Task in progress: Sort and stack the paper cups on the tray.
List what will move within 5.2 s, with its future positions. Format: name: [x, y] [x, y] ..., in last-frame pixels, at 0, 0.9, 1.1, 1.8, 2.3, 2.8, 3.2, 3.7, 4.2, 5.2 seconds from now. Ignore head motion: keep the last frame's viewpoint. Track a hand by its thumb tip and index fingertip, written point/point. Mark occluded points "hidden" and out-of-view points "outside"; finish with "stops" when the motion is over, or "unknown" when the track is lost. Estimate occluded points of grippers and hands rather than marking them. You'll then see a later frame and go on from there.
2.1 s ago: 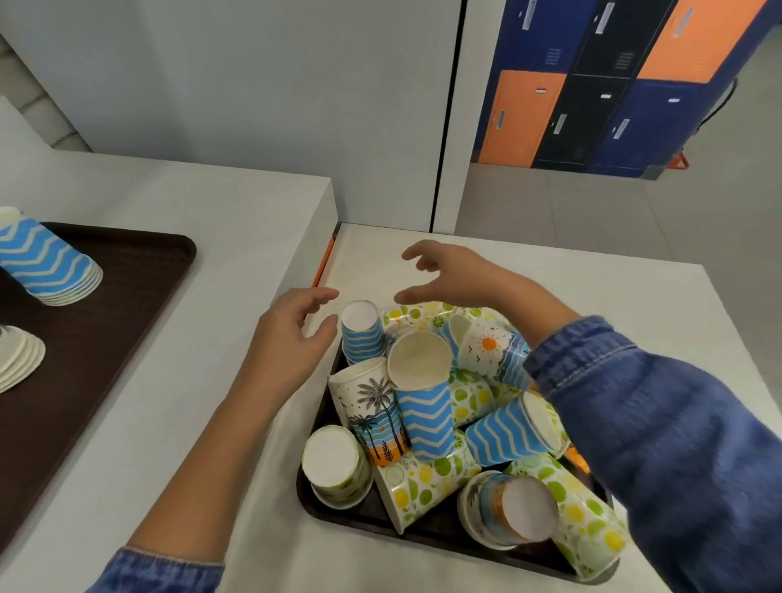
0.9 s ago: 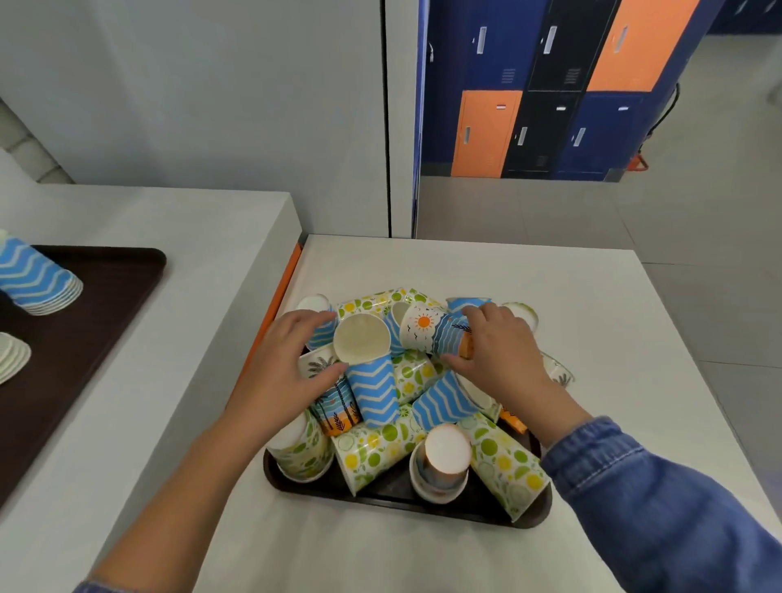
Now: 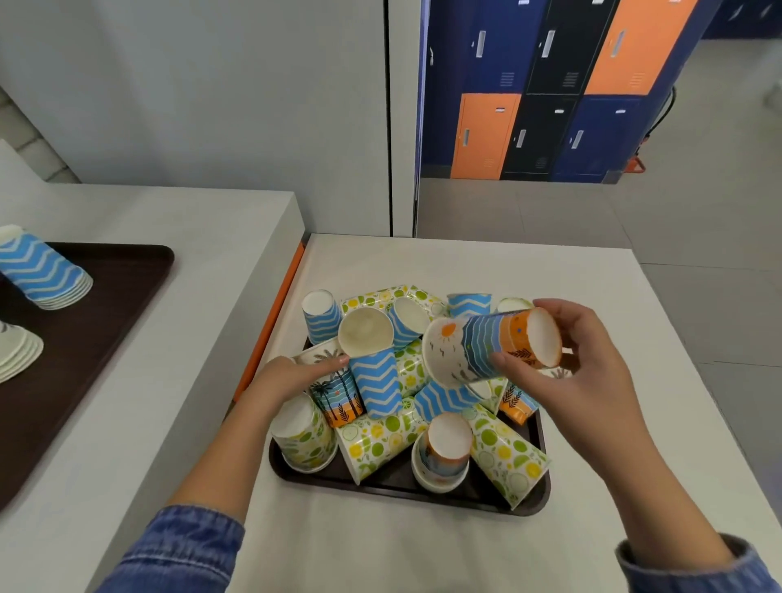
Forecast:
beach-print paper cup: [491, 345] [449, 442] [445, 455] [479, 481] [479, 481] hidden hidden hidden hidden hidden
beach-print paper cup: [332, 384] [298, 351] [262, 315] [442, 418] [532, 452] [500, 470] [490, 460] [497, 479] [497, 479] hidden
beach-print paper cup: [523, 399] [523, 399] [523, 399] [523, 399] [523, 399] [532, 388] [533, 388] [568, 374] [487, 408] [446, 441]
blue zigzag paper cup: [373, 363] [373, 363] [373, 363] hidden hidden hidden hidden [372, 358] [370, 355] [367, 389]
left hand: [347, 358]/[312, 369] [314, 316]/[287, 336] [285, 285]/[245, 297] [407, 430]/[393, 352] [472, 420]/[475, 356] [469, 460]/[465, 398] [484, 474]/[455, 386] [405, 369]/[340, 360] [404, 379]/[364, 375] [384, 405]/[339, 379]
right hand: [496, 359]/[533, 303] [439, 450]/[446, 370] [431, 460]/[445, 387] [514, 422]/[543, 356] [569, 422]/[538, 384] [566, 410]/[528, 390] [557, 406]/[519, 385] [574, 393]/[553, 371] [485, 440]/[497, 365] [454, 476]/[456, 389]

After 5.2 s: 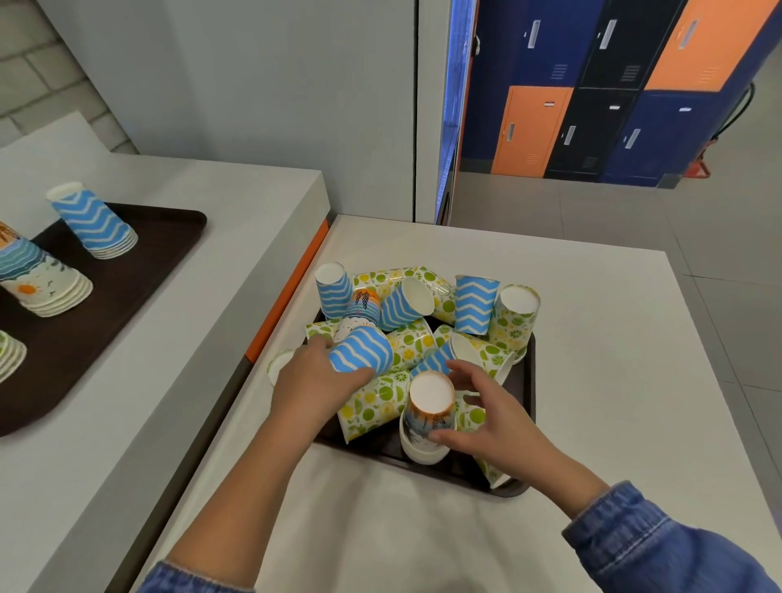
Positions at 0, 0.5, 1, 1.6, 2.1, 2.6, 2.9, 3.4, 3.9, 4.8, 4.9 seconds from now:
blue zigzag paper cup: [358, 351] [313, 273] [328, 258] [334, 284] [340, 286] [326, 282] [326, 282] hidden hidden hidden hidden
blue zigzag paper cup: [406, 304] [406, 304] [386, 306] [387, 314] [384, 300] [355, 242] [334, 236] [330, 263] [337, 290] stops
blue zigzag paper cup: [475, 304] [475, 304] [475, 304] [475, 304] [475, 304] [475, 304] [475, 304] [475, 304] [477, 285] [369, 246] [337, 225]
left hand: [371, 367]/[334, 340] [320, 275]/[285, 243] [335, 259]/[324, 225] [338, 292]/[331, 252] [347, 303]/[341, 262] [326, 233]/[329, 231] [328, 233]/[313, 213] [342, 263]/[326, 235] [344, 295]/[330, 263] [332, 291]/[315, 247] [320, 284]/[305, 242]
right hand: [428, 440]/[443, 361] [451, 323]/[445, 286] [387, 314]/[380, 277] [391, 299]/[394, 295] [393, 281]/[391, 273] [359, 263]/[362, 226] [334, 265]/[349, 212] [470, 303]/[449, 299] [469, 309]/[452, 304] [366, 267]/[356, 228] [333, 241]/[340, 199]

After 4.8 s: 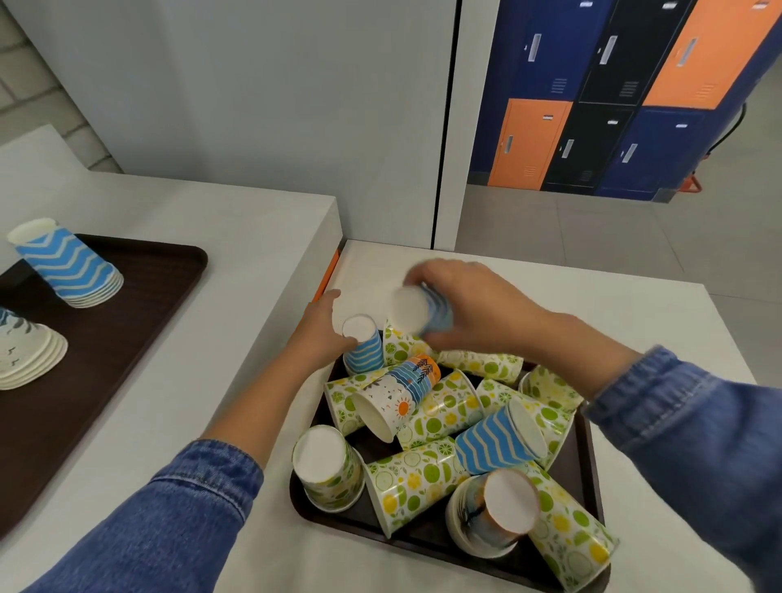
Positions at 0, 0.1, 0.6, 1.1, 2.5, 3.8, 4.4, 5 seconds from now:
beach-print paper cup: [396, 396] [396, 396] [396, 396] [396, 396] [396, 396] [496, 383] [494, 519] [494, 505]
blue zigzag paper cup: [423, 309] [382, 282] [339, 303] [356, 339] [380, 353] hidden hidden hidden
blue zigzag paper cup: [499, 439] [499, 439] [499, 439] [499, 439] [362, 298] [368, 339] stops
green citrus-print paper cup: [414, 482] [414, 482] [414, 482] [414, 482] [414, 482] [414, 482] [414, 482] [435, 470]
left hand: [361, 345]/[337, 291] [347, 337]/[326, 285] [290, 320]/[277, 273] [316, 313]/[315, 277] [375, 331]/[356, 274] [380, 343]/[369, 285] [439, 442]/[434, 401] [433, 505]/[434, 432]
right hand: [419, 334]/[405, 285] [376, 301]/[383, 248] [337, 308]/[344, 266] [363, 353]/[363, 302] [461, 367]/[454, 329] [501, 415]/[499, 345] [491, 528]/[476, 465] [547, 540]/[545, 435]

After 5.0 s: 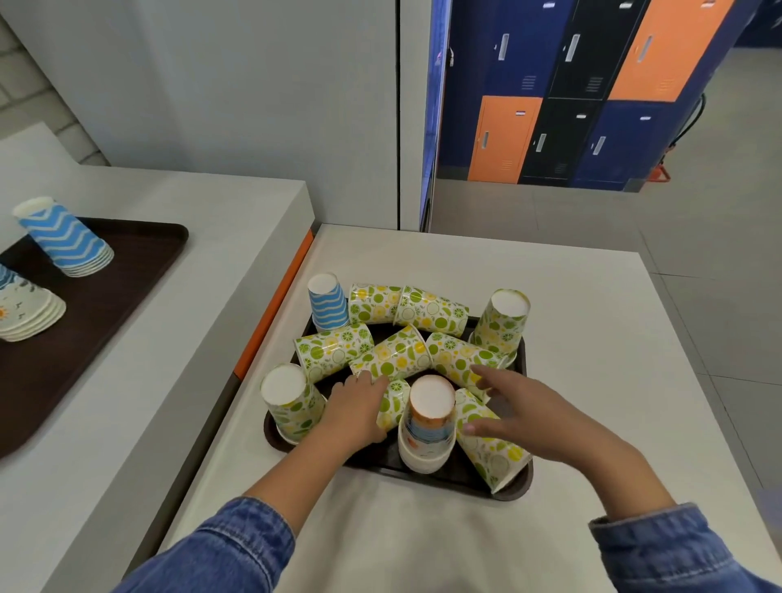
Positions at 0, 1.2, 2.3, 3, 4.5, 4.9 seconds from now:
green citrus-print paper cup: [389, 406] [288, 385] hidden hidden hidden hidden
green citrus-print paper cup: [494, 446] [492, 428] [509, 307] [498, 337] hidden hidden
stack of green citrus-print cups: [293, 402] [303, 413] [305, 325] [513, 268] [498, 323] [498, 323]
green citrus-print paper cup: [391, 356] [391, 356] [391, 356] [391, 356] [386, 300] [442, 182]
green citrus-print paper cup: [467, 362] [467, 362] [467, 362] [467, 362] [538, 243] [497, 313]
left hand: [384, 430]/[387, 373] [316, 401]/[264, 371] [334, 340]/[276, 303] [523, 293]/[493, 245] [384, 332]/[359, 280] [435, 204]/[394, 158]
right hand: [457, 427]/[466, 357] [488, 454]/[506, 415] [494, 331]/[523, 296] [505, 364]/[540, 338] [519, 277]/[557, 220] [485, 336]/[515, 299]

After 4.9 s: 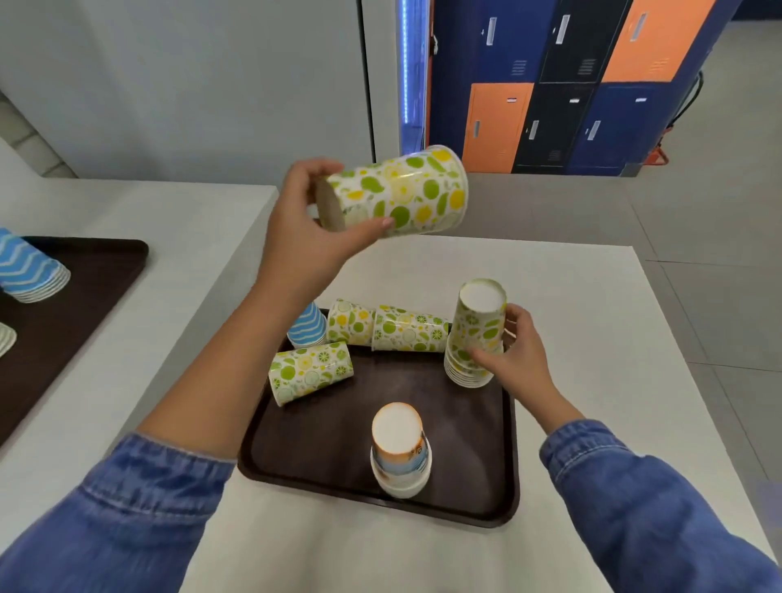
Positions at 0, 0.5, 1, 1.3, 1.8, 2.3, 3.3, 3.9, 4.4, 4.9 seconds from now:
green citrus-print paper cup: [393, 194] [491, 271] [480, 323] [472, 320] [472, 320] [472, 320] [472, 320] hidden hidden hidden
green citrus-print paper cup: [477, 325] [475, 342] hidden hidden hidden hidden hidden hidden hidden hidden
green citrus-print paper cup: [310, 372] [310, 372] [310, 372] [310, 372] [318, 372] [308, 367] [350, 247] [472, 247] [481, 327] [481, 327]
green citrus-print paper cup: [411, 330] [411, 330] [411, 330] [411, 330] [398, 328] [387, 337] [506, 266] [476, 339] hidden hidden
green citrus-print paper cup: [349, 323] [349, 323] [349, 323] [349, 323] [349, 323] [349, 323] [349, 323] [349, 323] [374, 336] [392, 304]
left hand: [389, 219]/[341, 168] [493, 273]/[520, 197] [490, 341]/[504, 272] [374, 337]/[364, 303] [318, 397]/[318, 346] [321, 391]/[310, 335] [376, 266]/[328, 216] [488, 274]/[447, 215] [418, 356]/[428, 292] [412, 312]/[390, 268]
right hand: [464, 350]/[495, 310] [464, 371]/[514, 316] [486, 376]/[535, 331] [457, 347]/[461, 329] [419, 344]/[418, 310] [418, 352]/[407, 318] [499, 267]/[507, 168] [468, 357]/[520, 288] [473, 366]/[526, 293] [479, 357]/[530, 282]

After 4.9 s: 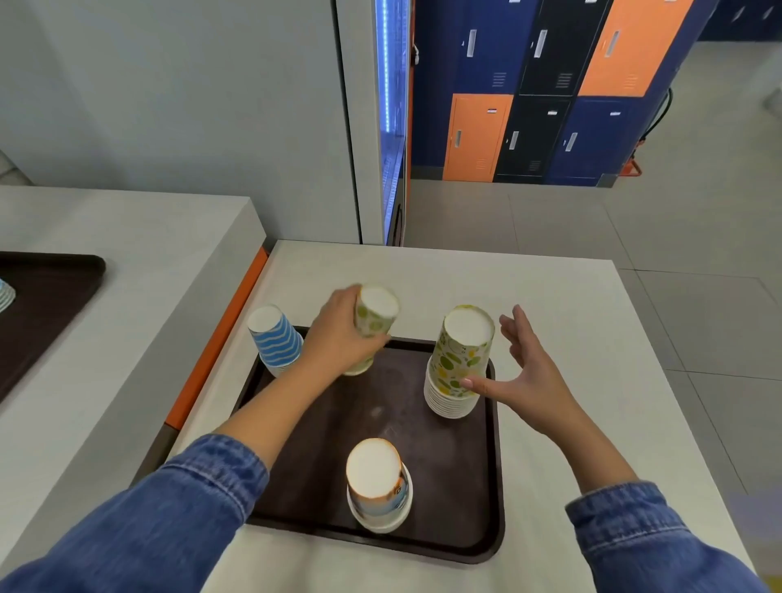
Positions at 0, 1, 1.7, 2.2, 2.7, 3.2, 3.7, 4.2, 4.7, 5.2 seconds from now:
stack of beach-print cups: [379, 485] [379, 485] [292, 427] [267, 422] [278, 414] [273, 409] [277, 406] stops
stack of blue zigzag cups: [277, 341] [277, 341] [277, 341] [274, 341] [277, 340] [307, 358] [310, 357] [309, 363] [310, 370] [311, 369]
green citrus-print paper cup: [370, 325] [459, 364] hidden hidden hidden hidden hidden hidden hidden hidden
left hand: [391, 334]/[368, 286] [362, 350]/[349, 312] [268, 463]/[251, 377] [282, 431]/[250, 387] [292, 443]/[268, 388] [289, 436]/[262, 388] [295, 435]/[271, 382] [292, 423]/[272, 382] [294, 427]/[279, 380] [291, 431]/[272, 380]
right hand: [461, 384]/[513, 302] [443, 458]/[458, 393] [258, 454]/[282, 375] [252, 360]/[277, 309] [254, 366]/[269, 333] [289, 380]/[293, 343] [288, 384]/[294, 343] [287, 388]/[291, 347] [295, 397]/[288, 355] [292, 395]/[289, 351]

